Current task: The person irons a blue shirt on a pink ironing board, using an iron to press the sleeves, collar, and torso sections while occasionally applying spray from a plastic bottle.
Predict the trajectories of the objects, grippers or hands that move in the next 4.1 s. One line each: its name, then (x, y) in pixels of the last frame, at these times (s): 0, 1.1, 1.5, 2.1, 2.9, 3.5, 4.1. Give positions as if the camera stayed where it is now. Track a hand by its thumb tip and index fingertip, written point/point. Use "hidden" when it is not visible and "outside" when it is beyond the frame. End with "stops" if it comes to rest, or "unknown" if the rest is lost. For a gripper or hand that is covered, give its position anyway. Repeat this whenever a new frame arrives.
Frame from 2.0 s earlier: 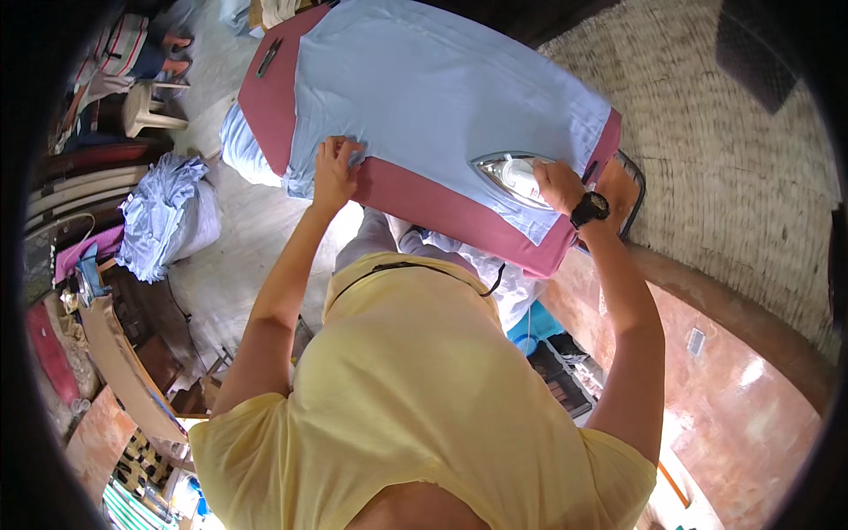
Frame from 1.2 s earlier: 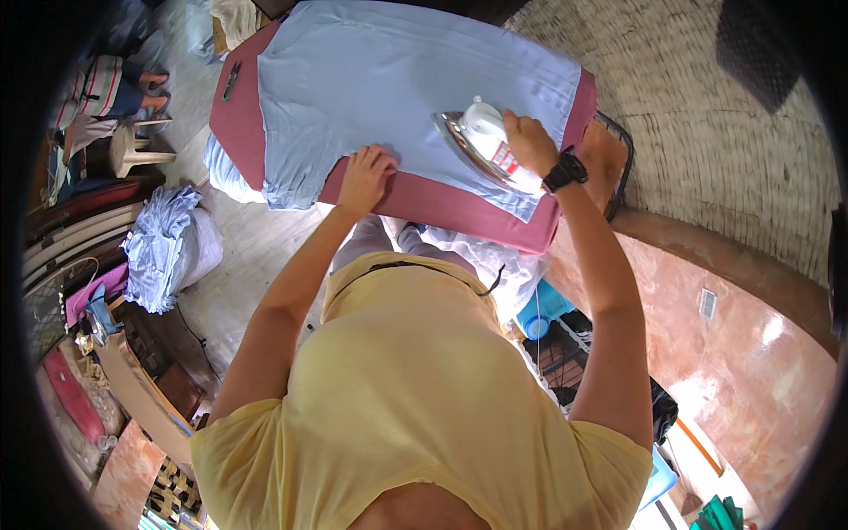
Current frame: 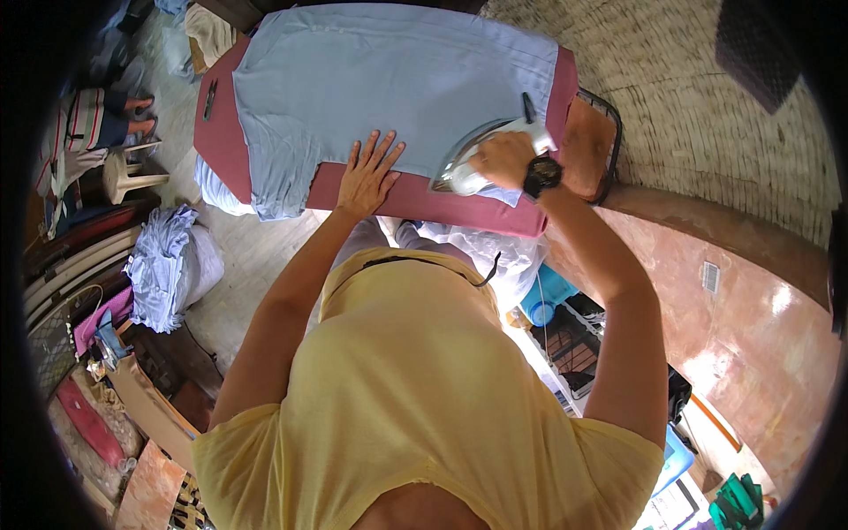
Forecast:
white clothes iron: (488, 156) (535, 170) (537, 176) (538, 175) (398, 119) (441, 104) (383, 89)
left hand: (397, 172)/(403, 144) (427, 201)/(439, 173) unknown
right hand: (476, 162)/(491, 163) (536, 188)/(546, 188) (535, 192)/(545, 194) (537, 170)/(545, 175) (370, 124)/(391, 109) (421, 107)/(442, 87) (360, 81)/(387, 79)

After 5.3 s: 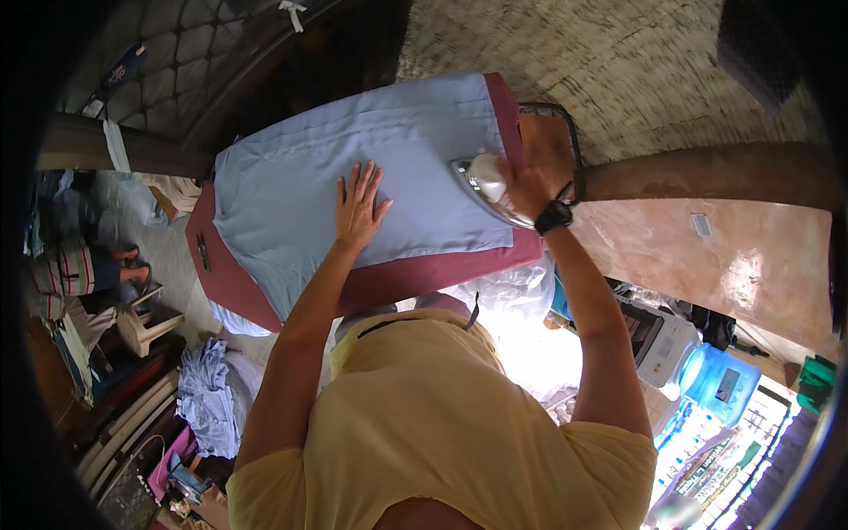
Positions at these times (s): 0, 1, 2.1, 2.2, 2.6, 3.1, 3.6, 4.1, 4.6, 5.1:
white clothes iron: (497, 189) (511, 190) (501, 208) (501, 189) (449, 172) (360, 192) (382, 239) (301, 225) (464, 165) (394, 226)
right hand: (498, 165)/(500, 166) (509, 160)/(521, 171) (496, 191)/(517, 202) (494, 167)/(517, 178) (430, 178)/(444, 159) (336, 209)/(343, 184) (364, 274)/(369, 248) (272, 244)/(292, 222) (441, 159)/(457, 160) (378, 237)/(384, 230)

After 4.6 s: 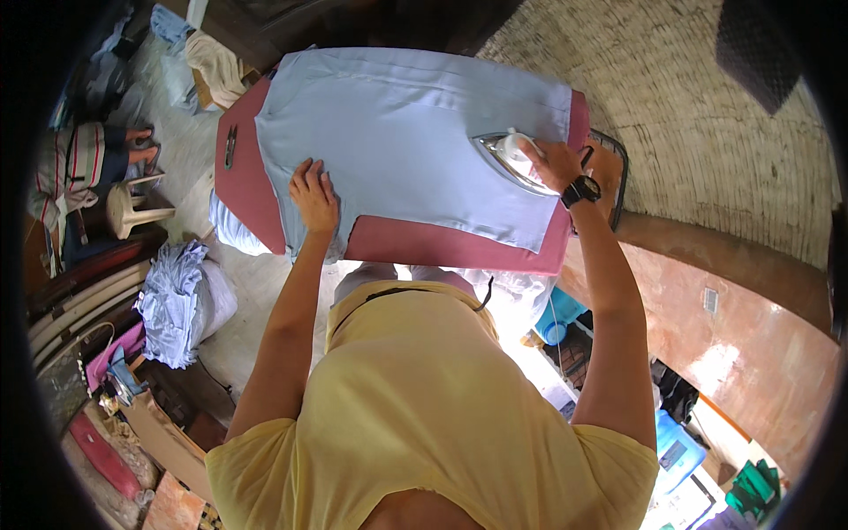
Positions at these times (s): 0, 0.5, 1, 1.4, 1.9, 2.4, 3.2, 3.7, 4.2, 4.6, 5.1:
white clothes iron: (523, 162) (440, 191) (455, 213) (464, 218) (556, 202) (548, 224) (603, 197) stops
light blue shirt: (404, 139) (404, 139) (404, 139) (404, 139) (404, 139) (404, 139) (404, 139) (409, 137) (408, 134) (406, 115) (401, 194)
left hand: (325, 174)/(320, 161) (317, 176)/(314, 166) (321, 175)/(314, 165) (321, 176)/(315, 165) (321, 174)/(315, 163) (319, 178)/(313, 167) (274, 187)/(250, 193) (270, 189)/(260, 195) (272, 195)/(276, 202) (249, 188)/(260, 188) (268, 329)/(274, 340)
right hand: (511, 147)/(520, 154) (422, 195)/(429, 191) (445, 218)/(448, 219) (455, 225)/(459, 224) (572, 185)/(569, 195) (552, 209)/(562, 218) (618, 167)/(618, 179) (610, 175)/(622, 184) (526, 219)/(541, 222) (570, 210)/(571, 208) (544, 331)/(555, 325)

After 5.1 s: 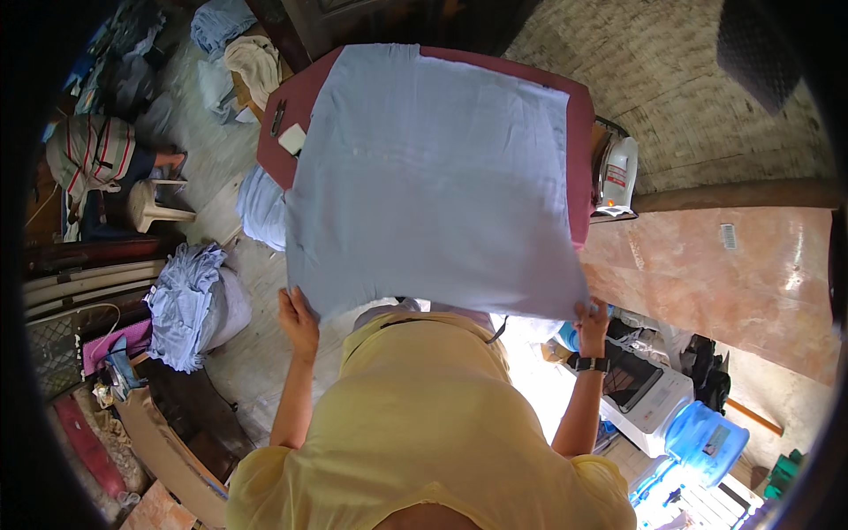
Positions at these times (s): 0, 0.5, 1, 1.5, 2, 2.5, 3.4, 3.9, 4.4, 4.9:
white clothes iron: (616, 174) (616, 174) (616, 174) (616, 174) (616, 174) (616, 174) (616, 174) (616, 174) (581, 159) (567, 126)
light blue shirt: (431, 185) (429, 174) (438, 164) (458, 157) (456, 169) (458, 162) (464, 167) (462, 169) (463, 170) (447, 168)
left hand: (295, 288)/(298, 303) (320, 193)/(314, 182) (410, 89)/(419, 81) (427, 64)/(429, 55) (557, 108)/(557, 103) (551, 108)/(552, 101) (557, 110)/(554, 104) (556, 111)/(550, 102) (555, 111)/(550, 103) (523, 77)/(517, 76)
right hand: (578, 303)/(587, 298) (570, 215)/(583, 205) (551, 130)/(555, 128) (559, 119)/(572, 115) (550, 220)/(557, 221) (552, 220)/(557, 219) (581, 239)/(583, 241) (620, 169)/(633, 183) (581, 141)/(597, 157) (563, 104)/(579, 126)

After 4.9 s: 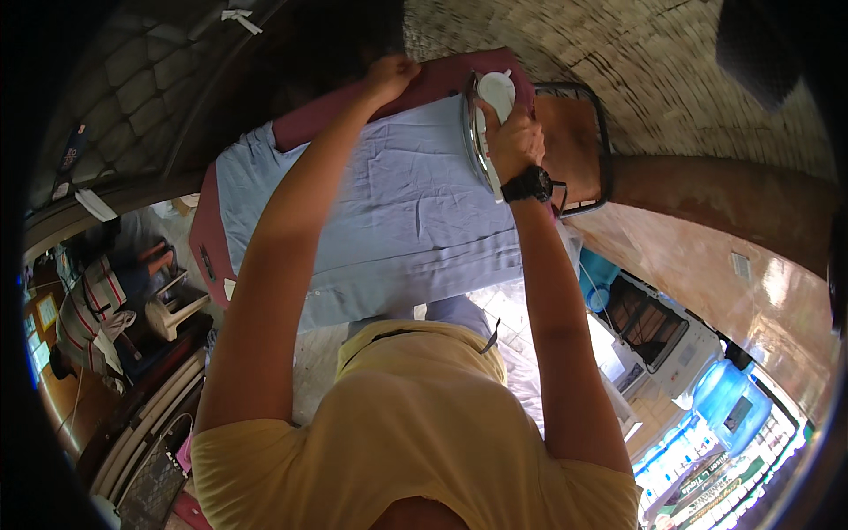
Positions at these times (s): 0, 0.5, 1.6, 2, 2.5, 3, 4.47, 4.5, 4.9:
white clothes iron: (494, 130) (495, 171) (331, 141) (327, 153) (310, 168) (257, 217) (249, 250) (262, 248) (281, 262)
light blue shirt: (384, 212) (384, 212) (353, 219) (354, 220) (357, 217) (363, 220) (361, 226) (361, 227) (361, 212)
left hand: (421, 70)/(416, 68) (419, 109)/(401, 103) (259, 155)/(252, 149) (243, 209)/(235, 211) (244, 200)/(238, 202) (235, 215)/(226, 211) (243, 258)/(238, 257) (245, 258)/(240, 258) (252, 254)/(244, 255)
right hand: (477, 105)/(512, 120) (473, 165)/(503, 149) (309, 159)/(329, 125) (313, 170)/(324, 135) (298, 185)/(310, 147) (248, 233)/(258, 200) (237, 267)/(245, 234) (247, 265)/(254, 232) (272, 290)/(273, 257)

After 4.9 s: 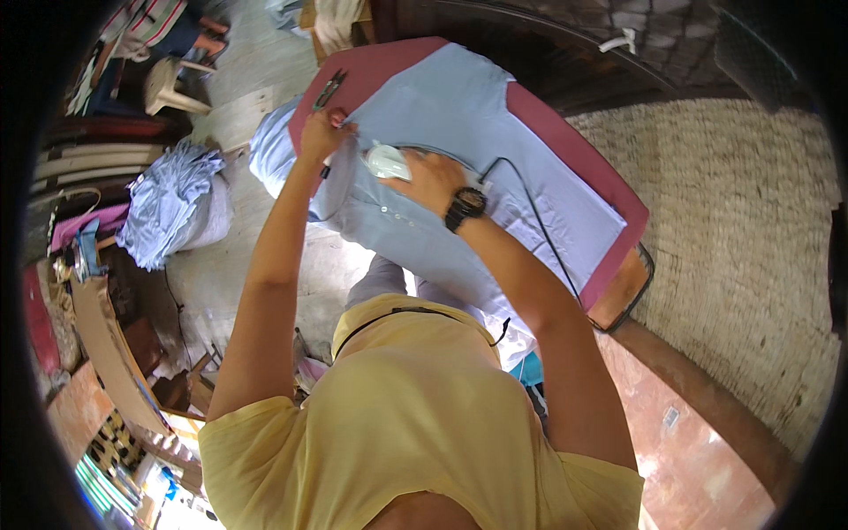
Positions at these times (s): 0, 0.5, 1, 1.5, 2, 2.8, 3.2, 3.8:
white clothes iron: (417, 172) (608, 295) (572, 269) (461, 184) (559, 279) (508, 248) (466, 207) (553, 275)
light blue shirt: (457, 192) (463, 201) (462, 199) (468, 194) (464, 201) (456, 192) (474, 197) (474, 197)
left hand: (354, 128)/(343, 119) (376, 111)/(361, 95) (371, 107)/(350, 101) (367, 107)/(350, 105) (367, 107)/(349, 107) (370, 111)/(352, 109) (393, 108)/(391, 93) (474, 179)/(486, 154)
right hand: (387, 184)/(410, 160) (622, 276)/(615, 282) (588, 262)/(583, 266) (433, 174)/(445, 175) (553, 276)/(554, 277) (493, 251)/(506, 239) (432, 214)/(455, 196) (528, 280)/(544, 273)

